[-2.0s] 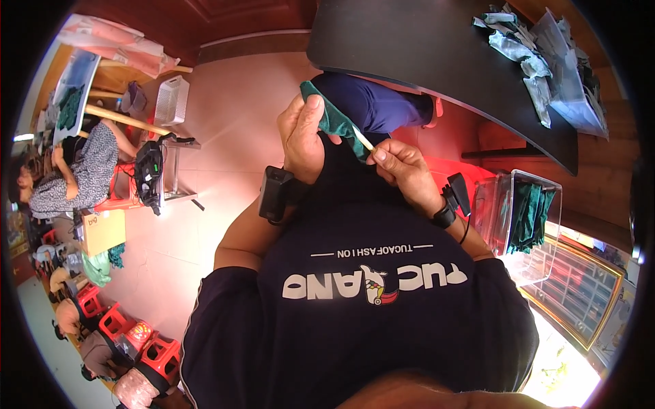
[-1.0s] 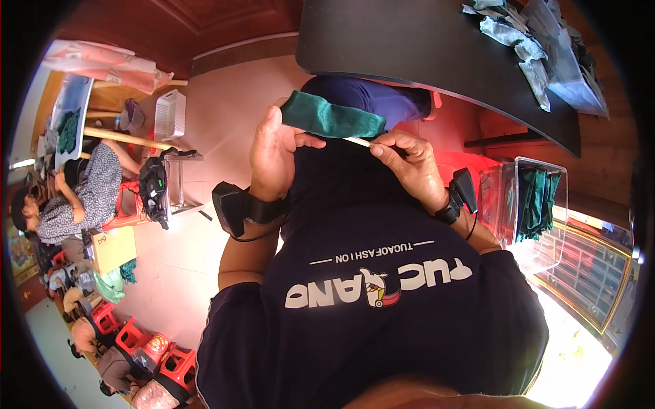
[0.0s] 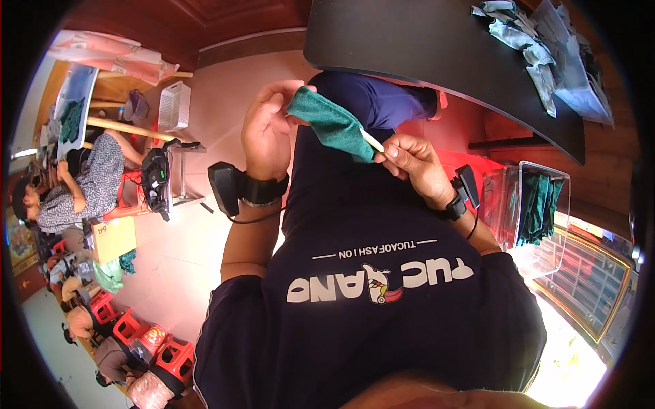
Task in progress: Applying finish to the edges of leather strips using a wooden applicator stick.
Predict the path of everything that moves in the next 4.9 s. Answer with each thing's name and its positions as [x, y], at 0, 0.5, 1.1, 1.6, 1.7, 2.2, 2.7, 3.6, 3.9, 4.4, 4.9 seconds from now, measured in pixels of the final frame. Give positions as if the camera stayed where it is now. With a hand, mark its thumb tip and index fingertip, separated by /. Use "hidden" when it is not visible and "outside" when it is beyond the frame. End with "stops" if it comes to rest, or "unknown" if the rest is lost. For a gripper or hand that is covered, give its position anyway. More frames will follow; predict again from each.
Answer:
dark green fabric strip: [332, 124] [331, 122] [330, 113] [335, 131] [334, 129] [326, 105] [322, 114] [345, 105] [339, 121] [326, 118] [334, 119]
thin wooden stick: [369, 138] [363, 131] [367, 127] [365, 143] [365, 140] [363, 123] [363, 127] [381, 125] [370, 136] [361, 132] [367, 135]
left hand: [271, 95]/[294, 79] [299, 91]/[319, 98] [298, 93]/[317, 101] [310, 117]/[314, 126] [313, 116]/[315, 127] [289, 103]/[288, 72] [264, 102]/[277, 77] [306, 94]/[325, 88] [310, 114]/[324, 108] [290, 106]/[309, 99] [304, 111]/[317, 109]
right hand: [387, 147]/[379, 162] [381, 146]/[377, 147] [386, 145]/[381, 142] [380, 156]/[375, 162] [381, 152]/[376, 159] [381, 140]/[379, 140] [381, 142]/[384, 137] [394, 144]/[398, 139] [386, 147]/[381, 150] stops

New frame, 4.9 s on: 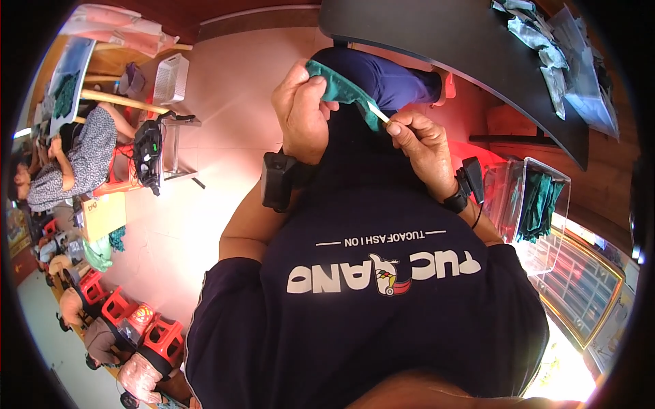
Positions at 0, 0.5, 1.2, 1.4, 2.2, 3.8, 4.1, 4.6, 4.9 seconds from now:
dark green fabric strip: [344, 91] [350, 91] [338, 94] [338, 100] [331, 100] [338, 104] [339, 88] [335, 92] [334, 93]
left hand: [314, 79]/[328, 79] [328, 82]/[341, 91] [309, 83]/[323, 81] [308, 85]/[320, 92] [275, 71]/[314, 85] [286, 66]/[325, 72] [249, 71]/[281, 68] [305, 81]/[334, 86] [316, 100]/[338, 104]
right hand: [389, 128]/[386, 130] [388, 121]/[382, 126] [387, 129]/[384, 122] [385, 130]/[380, 124] [386, 127]/[378, 131] [384, 127]/[382, 119] [385, 124]/[385, 116] [385, 128]/[386, 119] [388, 127]/[389, 120]

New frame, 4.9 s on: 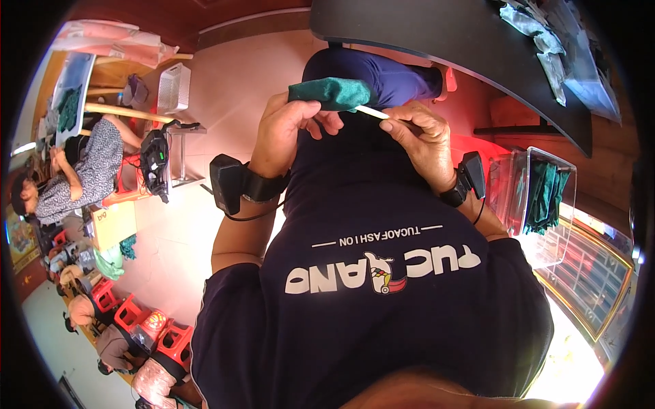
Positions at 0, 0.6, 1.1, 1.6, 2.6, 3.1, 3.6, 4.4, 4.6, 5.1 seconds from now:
dark green fabric strip: [331, 93] [333, 100] [325, 110] [310, 95] [344, 90] [343, 68] [340, 64] [331, 60] [341, 69] [352, 79]
thin wooden stick: [368, 110] [366, 114] [361, 120] [355, 112] [369, 102] [373, 96] [374, 106] [372, 97] [376, 102] [380, 106]
left hand: [312, 102]/[335, 104] [321, 119]/[335, 122] [320, 129]/[329, 138] [313, 112]/[328, 109] [365, 148]/[369, 147] [288, 85]/[289, 49] [311, 56]/[326, 47] [299, 54]/[307, 47] [316, 66]/[326, 60] [299, 67]/[313, 41]
right hand: [386, 124]/[387, 117] [379, 126]/[378, 123] [377, 130]/[378, 126] [379, 128]/[372, 133] [382, 113]/[371, 114] [388, 114]/[379, 105] [382, 122]/[374, 118] [384, 119]/[373, 120] [385, 119]/[375, 120] [387, 124]/[385, 114]

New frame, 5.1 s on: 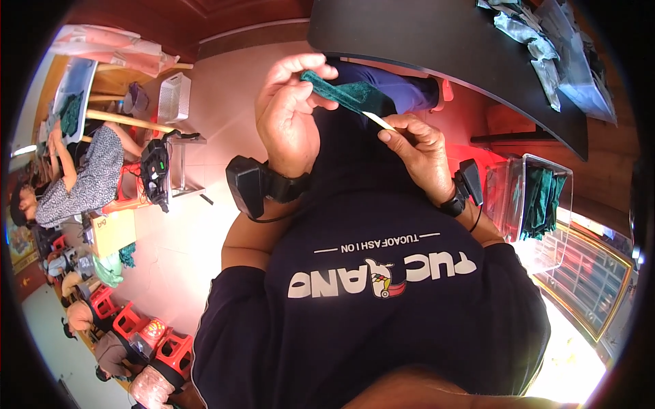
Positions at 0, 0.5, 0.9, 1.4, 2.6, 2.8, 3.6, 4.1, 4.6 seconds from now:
dark green fabric strip: [348, 94] [343, 98] [334, 95] [339, 95] [337, 97] [338, 94] [336, 97] [338, 101] [332, 104]
thin wooden stick: [376, 119] [371, 123] [362, 119] [370, 123] [370, 120] [366, 125] [367, 121] [365, 128] [362, 128]
left hand: [297, 83]/[310, 57] [298, 85]/[309, 75] [287, 79]/[295, 68] [297, 79]/[315, 70] [300, 79]/[314, 71] [308, 75]/[318, 68] [291, 72]/[311, 66] [309, 80]/[324, 78] [288, 81]/[303, 76]
right hand: [383, 136]/[381, 127] [383, 135]/[376, 138] [378, 130]/[369, 144] [387, 131]/[376, 149] [382, 133]/[378, 140] [381, 132]/[373, 151] [383, 131]/[376, 141] [376, 138]/[369, 154] [378, 133]/[370, 147]

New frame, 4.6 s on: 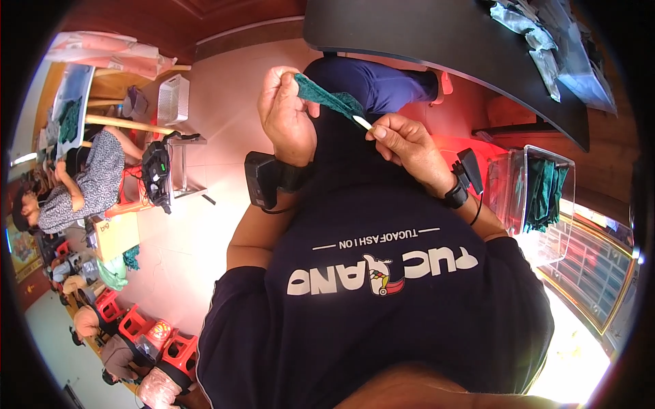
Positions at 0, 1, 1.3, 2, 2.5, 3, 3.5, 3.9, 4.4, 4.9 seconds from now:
dark green fabric strip: [330, 98] [335, 99] [341, 98] [340, 102] [341, 89] [312, 97] [317, 123] [308, 117] [312, 116] [327, 106]
thin wooden stick: [361, 122] [369, 122] [370, 126] [368, 129] [375, 110] [374, 94] [342, 101] [352, 74] [336, 83] [352, 70]
left hand: [285, 77]/[299, 72] [297, 77]/[313, 71] [301, 80]/[317, 71] [305, 81]/[324, 76] [298, 76]/[316, 74] [276, 111]/[283, 113] [269, 128]/[278, 127] [259, 124]/[273, 123] [263, 126]/[276, 124] [263, 117]/[264, 103]
right hand: [377, 127]/[369, 141] [384, 129]/[378, 139] [382, 133]/[378, 147] [380, 132]/[375, 153] [388, 121]/[383, 130] [407, 118]/[406, 118] [366, 127]/[359, 101] [369, 106]/[371, 115] [352, 112]/[352, 109] [365, 93]/[369, 94]

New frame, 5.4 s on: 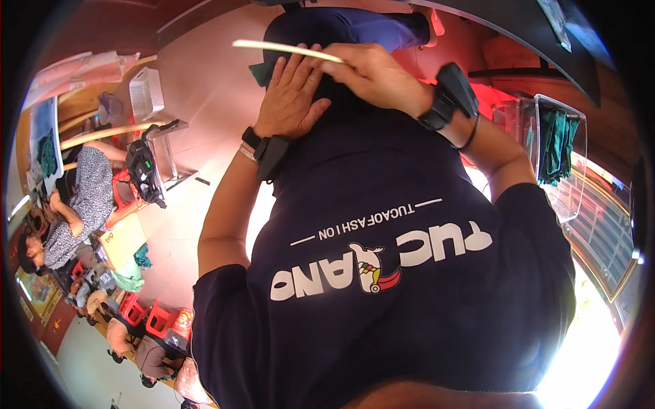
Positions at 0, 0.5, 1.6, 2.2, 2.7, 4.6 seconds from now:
dark green fabric strip: [264, 72] [290, 61] [304, 61] [333, 66] [346, 63] hidden
thin wooden stick: [291, 49] [283, 35] [334, 27] [379, 26] [389, 23] outside
left hand: [327, 100]/[324, 58] [287, 74]/[278, 42] [258, 63]/[260, 60] [262, 56]/[272, 54] [304, 78]/[300, 65] [330, 75]/[319, 39]
right hand: [324, 67]/[321, 63] [303, 62]/[307, 70] [344, 58]/[348, 54] [381, 64]/[384, 60] [391, 66]/[389, 54] [333, 104]/[310, 62]

